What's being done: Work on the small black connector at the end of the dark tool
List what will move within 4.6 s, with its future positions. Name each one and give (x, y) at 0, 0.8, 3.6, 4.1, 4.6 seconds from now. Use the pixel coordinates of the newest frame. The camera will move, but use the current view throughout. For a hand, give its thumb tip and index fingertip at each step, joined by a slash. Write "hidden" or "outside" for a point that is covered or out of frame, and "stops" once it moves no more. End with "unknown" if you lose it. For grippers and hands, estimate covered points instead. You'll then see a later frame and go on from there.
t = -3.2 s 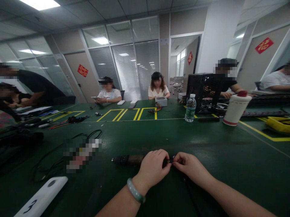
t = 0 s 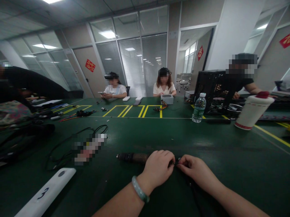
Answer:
left hand: (173, 165)/(175, 163) (174, 166)/(175, 161) (179, 173)/(181, 159) (180, 173)/(182, 160) (182, 174)/(183, 152)

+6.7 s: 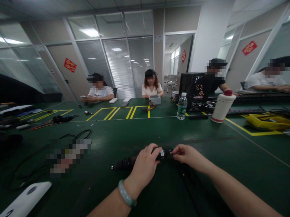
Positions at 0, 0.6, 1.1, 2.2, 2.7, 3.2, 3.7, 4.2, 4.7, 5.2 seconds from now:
dark electric screwdriver with black cable connector: (140, 160) (137, 161) (134, 163) stops
left hand: (156, 161)/(162, 149) (164, 165)/(165, 151) (158, 163)/(161, 158) (161, 164)/(163, 161) (162, 164)/(163, 161) (162, 164)/(164, 161) (161, 163)/(163, 163) (159, 165)/(161, 164) (161, 165)/(162, 164) (161, 165)/(162, 164)
right hand: (174, 157)/(173, 155) (171, 161)/(170, 159) (172, 165)/(170, 163) (170, 163)/(168, 164) (170, 163)/(168, 164) (169, 164)/(168, 164) stops

